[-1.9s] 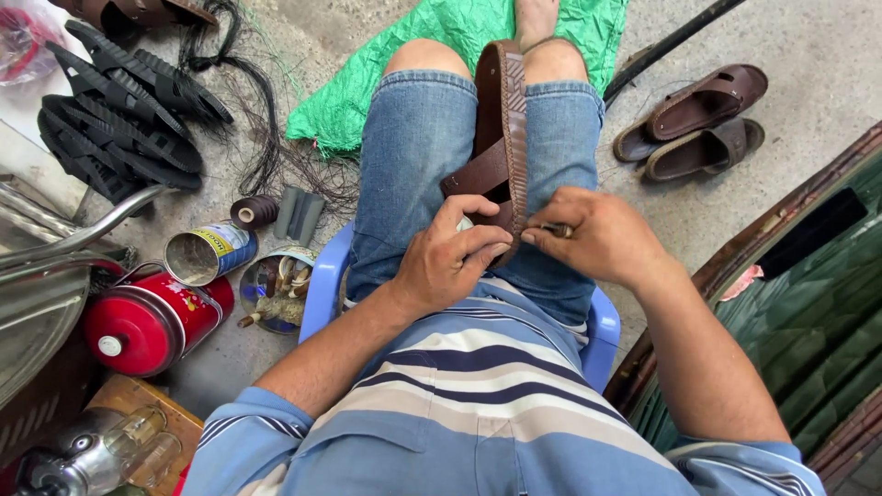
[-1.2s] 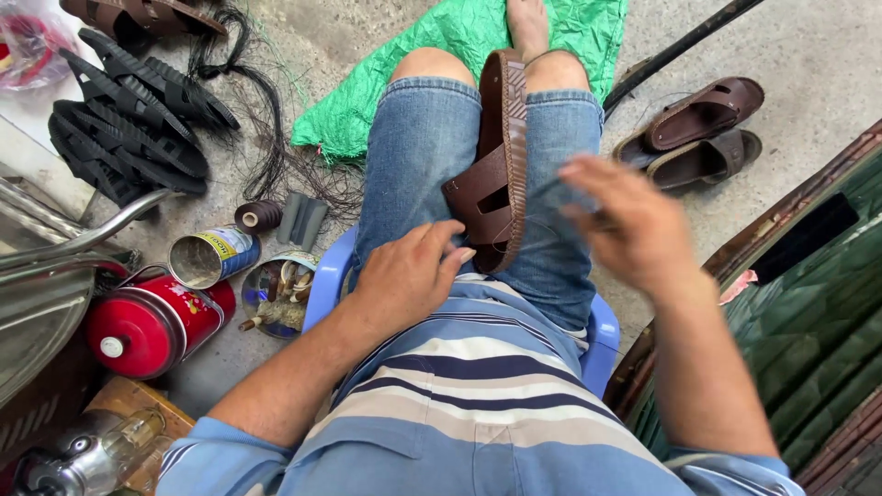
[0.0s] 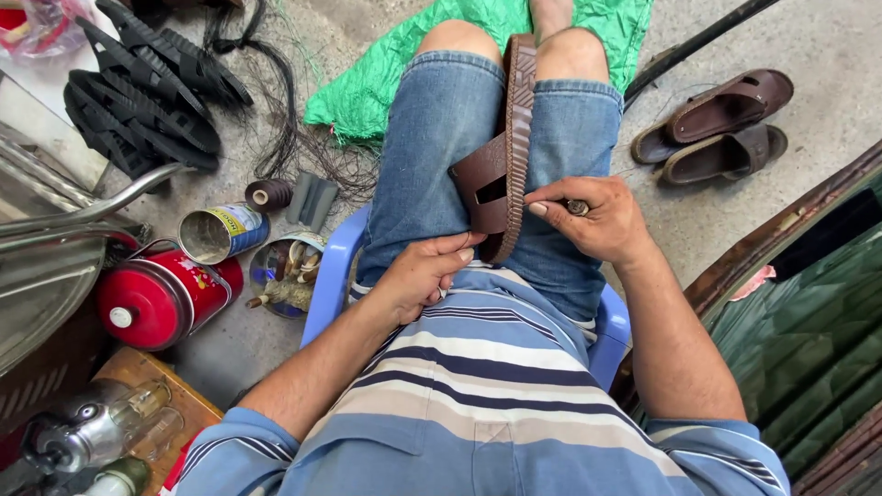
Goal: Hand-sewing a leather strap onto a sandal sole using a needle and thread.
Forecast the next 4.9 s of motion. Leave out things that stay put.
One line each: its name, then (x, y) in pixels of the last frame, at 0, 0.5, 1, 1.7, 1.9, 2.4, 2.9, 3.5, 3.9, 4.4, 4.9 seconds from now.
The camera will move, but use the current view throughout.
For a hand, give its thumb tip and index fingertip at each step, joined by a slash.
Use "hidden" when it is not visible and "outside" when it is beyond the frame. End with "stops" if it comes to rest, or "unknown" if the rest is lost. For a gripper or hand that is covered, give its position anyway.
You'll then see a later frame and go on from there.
brown leather sandal: (502, 154) (519, 153) outside (486, 12) (487, 16) (593, 63) (545, 197) (521, 173) (506, 179) stops
sewing awl with needle: (576, 207) (653, 26) outside (563, 179) (565, 181) (758, 83) (661, 145) (591, 190) (557, 210) (549, 233) (558, 262)
left hand: (471, 255)/(477, 234) (465, 253)/(478, 250) (264, 158)/(289, 161) (431, 99)/(404, 21) (432, 102)/(408, 27) (484, 139)/(493, 100) (530, 255)/(534, 182) (492, 197)/(494, 159) (517, 222)/(506, 219) (502, 232)/(479, 247) (513, 265)/(499, 258)
right hand: (532, 205)/(531, 196) (587, 31)/(598, 27) outside (507, 167)/(527, 171) (511, 168)/(534, 176) (703, 66)/outside (565, 70)/(606, 97) (555, 184)/(550, 162) (527, 210)/(525, 183) (526, 232)/(521, 196) (527, 257)/(530, 217)

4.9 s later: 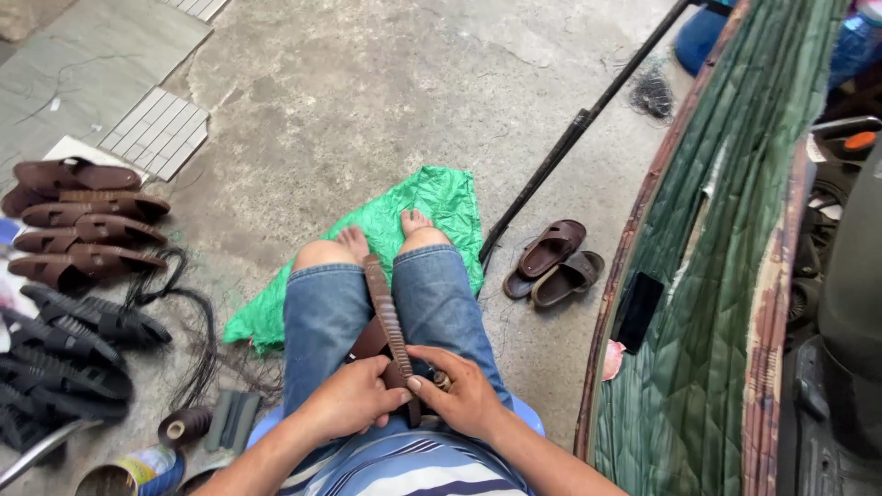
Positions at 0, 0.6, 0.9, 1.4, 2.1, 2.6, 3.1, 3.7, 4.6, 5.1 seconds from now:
sewing awl with needle: (440, 379) (459, 377) (449, 375) stops
thin dark sewing thread: hidden hidden (420, 383) (379, 424) hidden hidden hidden hidden hidden (312, 344)
left hand: (409, 395)/(397, 394) (386, 398)/(379, 396) (414, 388)/(412, 391) (357, 434)/(351, 446) (386, 354)/(386, 342) (392, 370)/(388, 386) (389, 354)/(382, 345) (404, 371)/(406, 391) (392, 359)/(385, 360) (271, 333)/(262, 367)
right hand: (414, 382)/(409, 351) (432, 382)/(429, 374) (428, 379)/(425, 372) (428, 373)/(427, 370) (425, 369)/(425, 367) (426, 369)/(422, 362) (413, 388)/(427, 367) stops

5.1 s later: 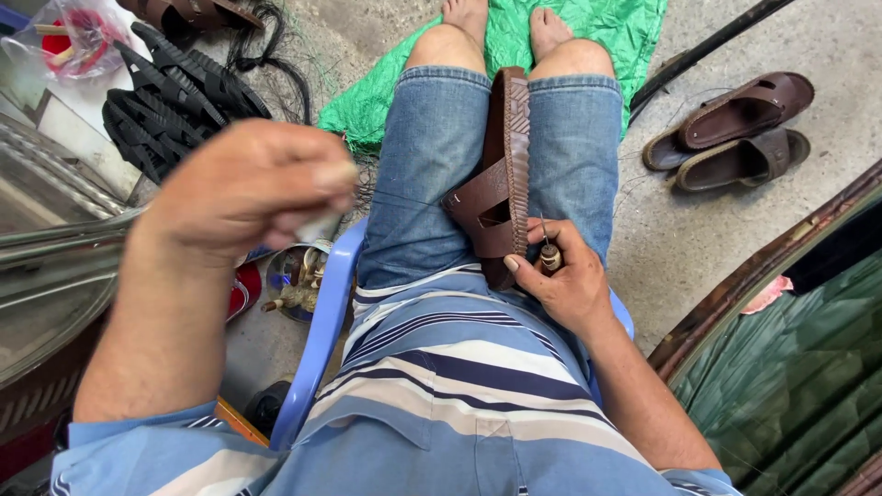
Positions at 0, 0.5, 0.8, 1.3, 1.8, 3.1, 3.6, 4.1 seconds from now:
brown leather sandal: (498, 182) (496, 183) (506, 177) (507, 182) (505, 172) (502, 164) (505, 162) (509, 156)
sewing awl with needle: (550, 255) (565, 256) (568, 255) (553, 254) (552, 253) (540, 237) (533, 228) (537, 230)
thin dark sewing thread: (400, 197) (361, 181) hidden hidden hidden hidden hidden hidden
left hand: (350, 172)/(336, 211) (106, 95)/(36, 84) (498, 251)/(496, 199) (505, 251)/(499, 227) (501, 252)/(488, 236) (487, 238)/(488, 218) (496, 240)/(494, 220) (508, 238)/(501, 226)
right hand: (513, 260)/(533, 241) (533, 254)/(540, 252) (530, 256)/(539, 233) (524, 245)/(533, 237) (523, 257)/(527, 258) (556, 258)/(534, 236) (558, 247)/(528, 229) (557, 254)/(531, 230)

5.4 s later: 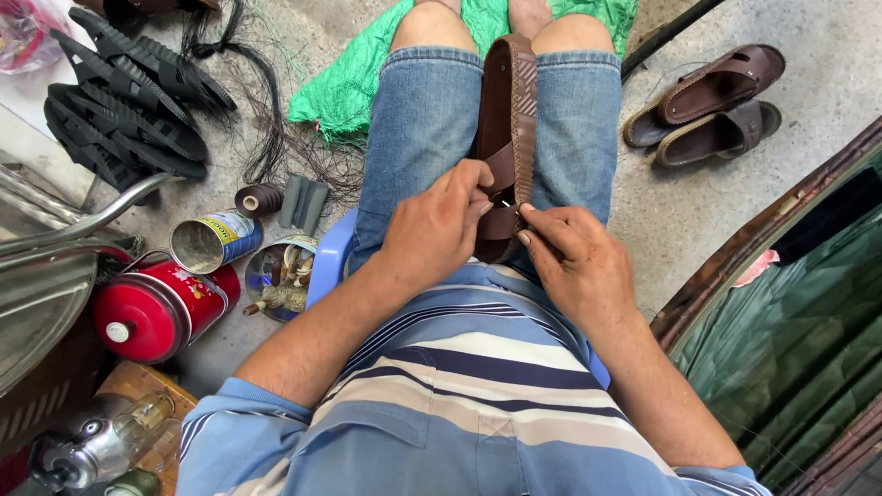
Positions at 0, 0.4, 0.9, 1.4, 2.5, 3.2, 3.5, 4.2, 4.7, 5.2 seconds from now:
brown leather sandal: (504, 145) (503, 141) (507, 142) (523, 143) (505, 149) (502, 147) (497, 149) (502, 142) (504, 139) (505, 123)
sewing awl with needle: (533, 227) (535, 226) (601, 224) hidden (562, 213) (570, 215) (582, 240) (537, 209) stops
thin dark sewing thread: hidden hidden (553, 204) hidden hidden hidden (483, 208) hidden hidden hidden
left hand: (485, 204)/(489, 180) (487, 217)/(499, 207) (520, 237)/(528, 185) (502, 222)/(510, 212) (462, 240)/(486, 246) (473, 192)/(504, 178) (440, 206)/(455, 201) (502, 236)/(489, 206) (512, 232)/(489, 215) (526, 219)/(504, 220)
right hand: (526, 235)/(522, 210) (526, 234)/(522, 208) (615, 245)/(584, 203) (521, 238)/(513, 256) (533, 209)/(537, 197) (524, 213)/(528, 205) (546, 248)/(539, 236) (567, 222)/(524, 199) (566, 221)/(529, 197) (567, 216)/(541, 202)

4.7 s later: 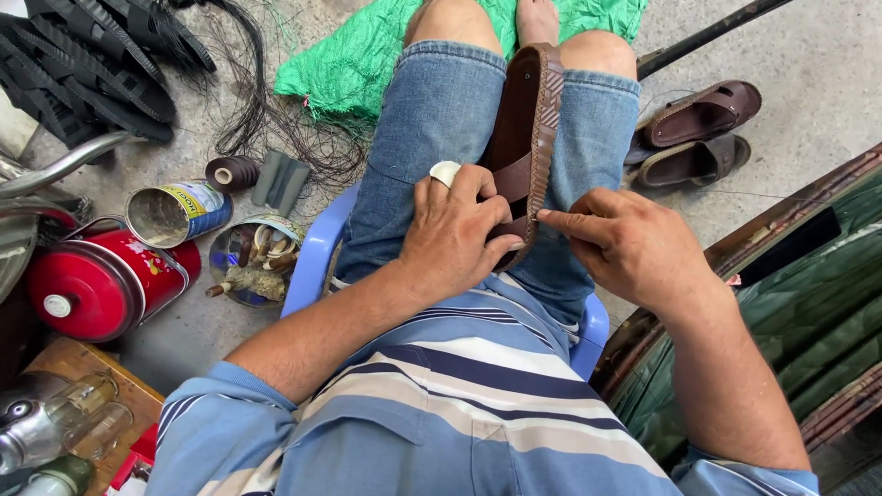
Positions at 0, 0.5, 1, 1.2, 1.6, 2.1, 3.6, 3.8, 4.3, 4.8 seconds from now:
brown leather sandal: (525, 152) (526, 135) (527, 139) (526, 164) (518, 170) (524, 153) (525, 146) (525, 146) (511, 158) (512, 163)
sewing awl with needle: (549, 222) (549, 221) (548, 216) (535, 220) (535, 225) (539, 223) (597, 245) (567, 263) hidden hidden
thin dark sewing thread: hidden hidden hidden hidden hidden hidden (551, 216) (531, 243) (591, 219) (555, 217)
left hand: (518, 245)/(498, 225) (532, 233)/(510, 232) (530, 238)/(513, 224) (500, 232)/(505, 218) (452, 246)/(456, 240) (509, 212)/(522, 194) (540, 223)/(543, 211) (524, 227)/(532, 216) (506, 244)/(514, 240) (472, 235)/(473, 218)
right hand: (573, 240)/(540, 212) (573, 234)/(549, 218) (557, 241)/(557, 224) (553, 241)/(555, 227) (553, 246)/(546, 224) (551, 249)/(543, 224) (554, 252)/(564, 195) (530, 251)/(526, 265) (655, 234)/(652, 239) (566, 247)/(567, 218)

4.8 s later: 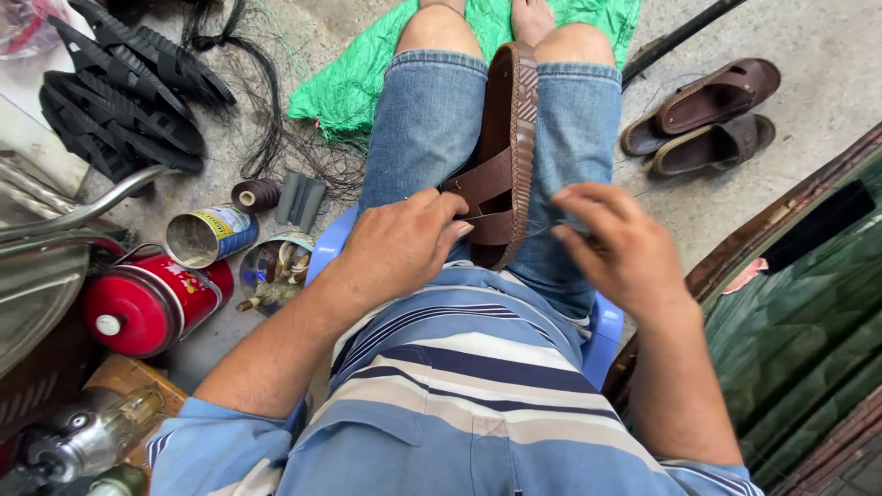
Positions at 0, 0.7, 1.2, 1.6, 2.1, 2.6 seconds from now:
brown leather sandal: (499, 158) (502, 152) (505, 141) (496, 161) (668, 170) (843, 282)
sewing awl with needle: hidden (579, 222) (592, 247) (668, 215) hidden hidden
thin dark sewing thread: (546, 207) (524, 211) (534, 233) (367, 184) hidden hidden
left hand: (462, 230)/(463, 214) (488, 217)/(497, 193) (514, 263)/(533, 208) (28, 128)/(32, 114) (321, 145)/(316, 130) (512, 272)/(513, 228)
right hand: (560, 236)/(557, 207) (540, 211)/(533, 203) (544, 251)/(540, 247) (626, 200)/(631, 173) (738, 241)/(777, 182) (809, 327)/(835, 319)

